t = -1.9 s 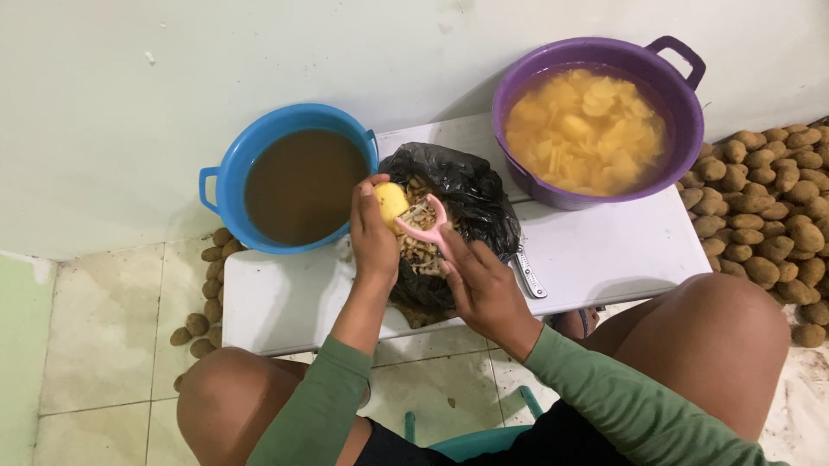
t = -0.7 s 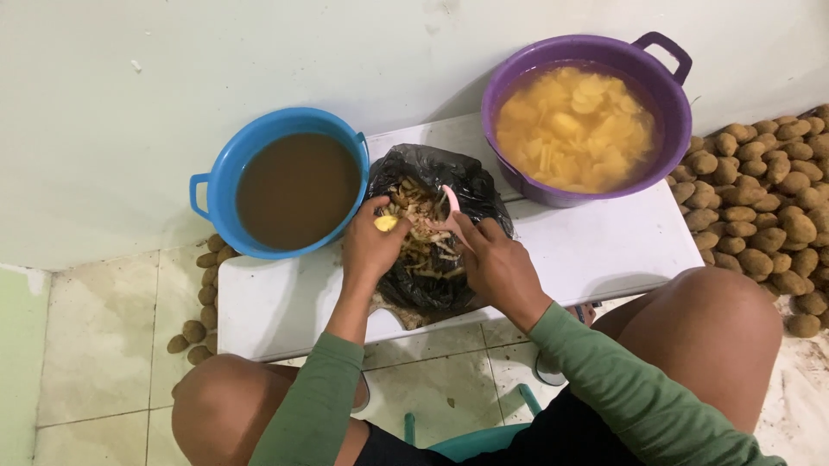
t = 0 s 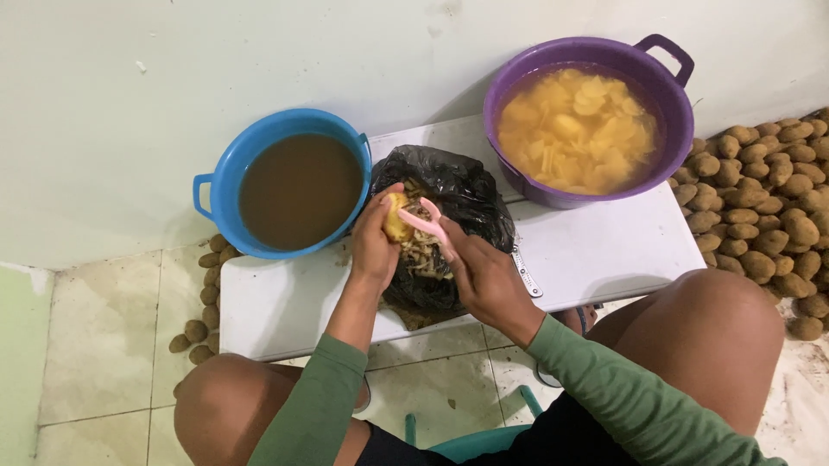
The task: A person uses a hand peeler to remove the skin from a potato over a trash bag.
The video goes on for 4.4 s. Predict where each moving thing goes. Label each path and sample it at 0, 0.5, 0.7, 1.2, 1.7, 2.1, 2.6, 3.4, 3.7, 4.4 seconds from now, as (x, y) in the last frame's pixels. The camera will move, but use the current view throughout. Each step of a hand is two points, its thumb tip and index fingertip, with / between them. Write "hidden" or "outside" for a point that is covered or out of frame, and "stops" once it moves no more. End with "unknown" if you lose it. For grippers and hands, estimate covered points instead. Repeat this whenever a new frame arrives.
peeled yellow potato: (398, 217) (418, 219) (417, 222) (405, 223) (404, 231) (395, 220) (411, 234) (388, 217) (366, 210) (405, 229)
pink hand peeler: (434, 228) (441, 224) (439, 223) (438, 225) (432, 234) (428, 235) (433, 235) (425, 237) (423, 243) (432, 232)
left hand: (386, 202)/(398, 185) (401, 200)/(411, 193) (395, 204)/(418, 209) (375, 198)/(407, 196) (376, 200)/(416, 211) (365, 199)/(402, 207) (378, 197)/(422, 218) (360, 195)/(393, 209) (328, 184)/(368, 197) (376, 199)/(405, 199)
right hand: (449, 250)/(440, 220) (450, 252)/(446, 216) (448, 248)/(444, 209) (455, 249)/(449, 213) (444, 261)/(437, 225) (441, 264)/(434, 227) (442, 266)/(438, 228) (437, 268)/(429, 228) (436, 275)/(428, 239) (444, 260)/(438, 223)

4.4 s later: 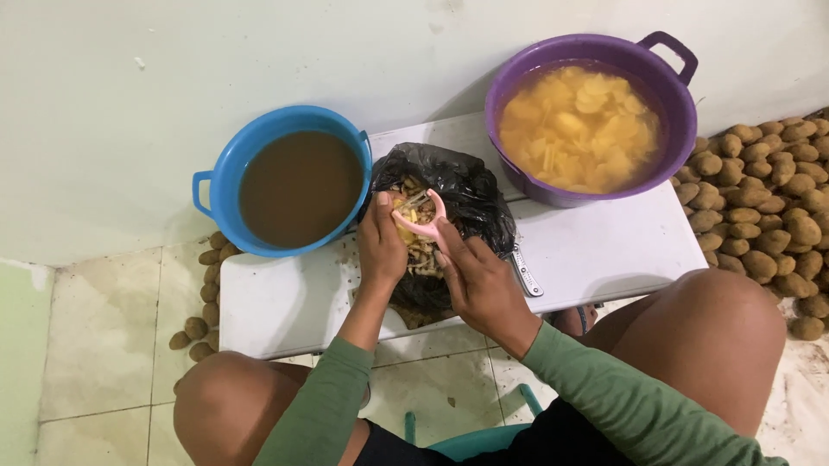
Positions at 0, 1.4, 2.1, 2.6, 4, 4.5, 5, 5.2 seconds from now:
peeled yellow potato: (405, 227) (373, 208) (369, 209) (400, 216) (385, 210) (395, 211) (387, 209) (383, 208)
pink hand peeler: (433, 229) (420, 245) (449, 216) (435, 217) (427, 231) (426, 236) (421, 240) (419, 241)
left hand: (376, 196)/(406, 197) (342, 188)/(374, 203) (363, 179)/(373, 193) (371, 187)/(401, 193) (356, 186)/(386, 191) (363, 188)/(402, 205) (360, 181)/(394, 206) (357, 181)/(392, 200)
right hand: (445, 258)/(438, 221) (434, 275)/(424, 238) (475, 237)/(456, 212) (451, 243)/(440, 216) (436, 261)/(427, 227) (430, 260)/(421, 225) (428, 269)/(414, 229) (431, 272)/(418, 233)

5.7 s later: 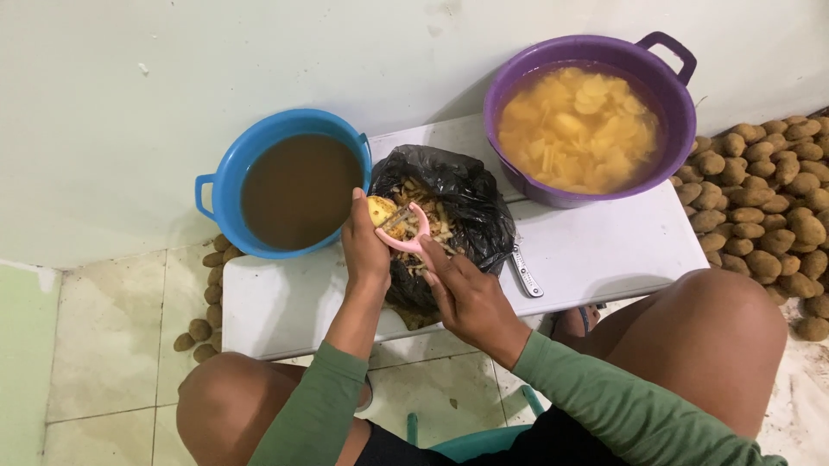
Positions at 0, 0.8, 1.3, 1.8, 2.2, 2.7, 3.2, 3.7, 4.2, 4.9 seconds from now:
pink hand peeler: (417, 245) (428, 231) (430, 231) (434, 228) (436, 226) (436, 230) (435, 232) (428, 239) (437, 228) (444, 221)
left hand: (354, 190)/(383, 197) (354, 182)/(383, 191) (407, 204)/(392, 199) (404, 217)/(392, 202) (400, 223)/(388, 202) (405, 219)/(388, 201) (401, 214)/(384, 200) (405, 217)/(389, 200) (406, 231)/(396, 209) (406, 236)/(399, 216)
right hand: (431, 278)/(418, 241) (447, 261)/(438, 226) (447, 260)/(435, 226) (453, 256)/(442, 221) (454, 254)/(445, 222) (450, 258)/(439, 228) (451, 261)/(440, 229) (443, 270)/(429, 240) (452, 256)/(441, 226) (462, 248)/(456, 214)

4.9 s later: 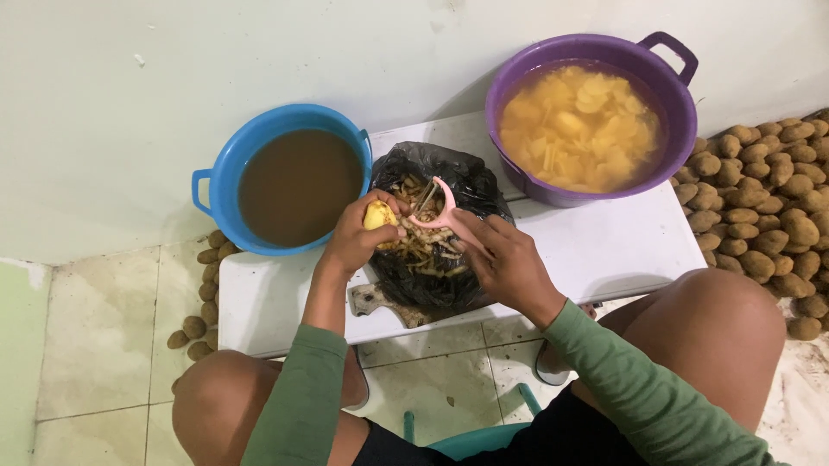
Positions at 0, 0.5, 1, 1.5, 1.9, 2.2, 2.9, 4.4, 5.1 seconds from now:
peeled yellow potato: (380, 217) (382, 222) (395, 218) (403, 221) (403, 218) (401, 217) (399, 210) (353, 199) (377, 212)
pink hand peeler: (444, 217) (447, 215) (438, 222) (429, 225) (426, 229) (426, 232) (427, 232) (425, 236) (430, 231)
left hand: (406, 233)/(399, 213) (378, 195)/(395, 203) (385, 195)/(408, 195) (382, 197)/(409, 199) (375, 197)/(407, 199) (372, 198)/(402, 200) (379, 184)/(412, 199) (323, 177)/(350, 187) (349, 188)/(385, 198)
right hand: (462, 245)/(456, 211) (465, 242)/(458, 210) (457, 247)/(447, 214) (447, 253)/(439, 216) (434, 258)/(428, 221) (435, 259)/(429, 219) (438, 259)/(434, 219) (438, 264)/(433, 232) (448, 254)/(438, 216)

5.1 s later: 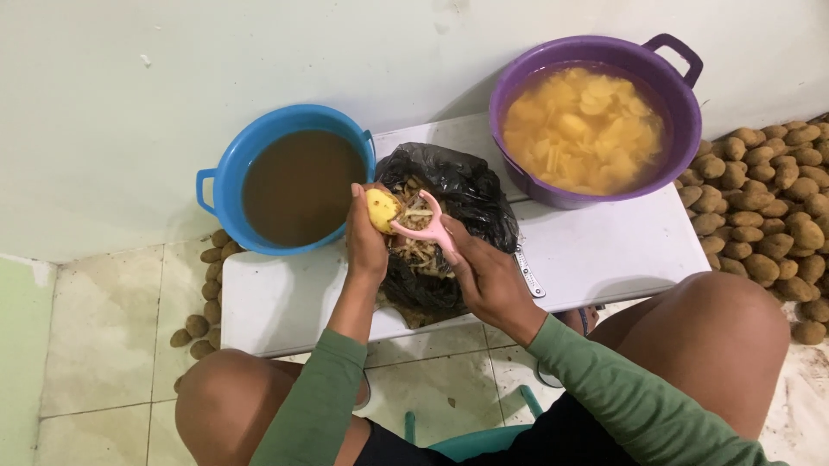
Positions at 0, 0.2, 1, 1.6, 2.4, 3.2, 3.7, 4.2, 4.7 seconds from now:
peeled yellow potato: (381, 211) (383, 212) (371, 212) (383, 210) (397, 215) (384, 208) (390, 209) (379, 200) (402, 211)
pink hand peeler: (434, 230) (434, 231) (440, 223) (451, 210) (428, 231) (430, 232) (430, 230) (446, 222) (443, 221)
left hand: (354, 187)/(389, 197) (351, 189)/(385, 194) (347, 185)/(368, 197) (356, 187)/(384, 193) (367, 194)/(401, 196) (353, 189)/(386, 191) (360, 189)/(393, 191) (346, 183)/(378, 176) (372, 193)/(406, 187)
right hand: (451, 253)/(442, 216) (450, 252)/(440, 214) (452, 253)/(446, 224) (462, 233)/(461, 203) (439, 255)/(431, 243) (452, 262)/(441, 231) (448, 259)/(435, 225) (449, 255)/(459, 208) (458, 247)/(452, 209)

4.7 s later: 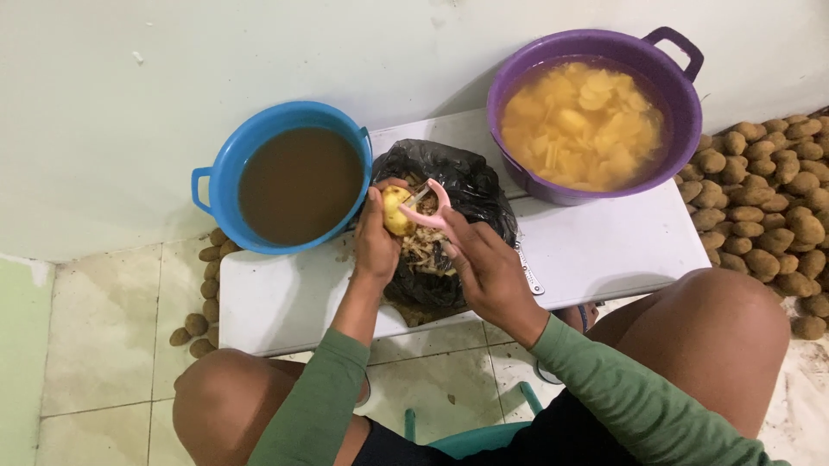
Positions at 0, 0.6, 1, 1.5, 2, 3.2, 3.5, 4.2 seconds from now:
peeled yellow potato: (398, 210) (403, 209) (389, 207) (388, 209) (401, 210) (381, 202) (384, 203) (373, 207)
pink hand peeler: (439, 220) (428, 227) (422, 235) (421, 238) (425, 233) (422, 240) (423, 241) (416, 244)
left hand: (367, 192)/(402, 185) (375, 189)/(412, 187) (358, 190)/(396, 186) (347, 191)/(392, 187) (366, 185)/(413, 202) (355, 180)/(369, 186) (352, 184)/(376, 194) (350, 189)/(379, 195)
right hand: (454, 246)/(447, 208) (439, 258)/(429, 219) (433, 268)/(422, 229) (433, 270)/(423, 229) (436, 265)/(427, 227) (433, 272)/(424, 234) (434, 273)/(423, 238) (431, 272)/(418, 237)

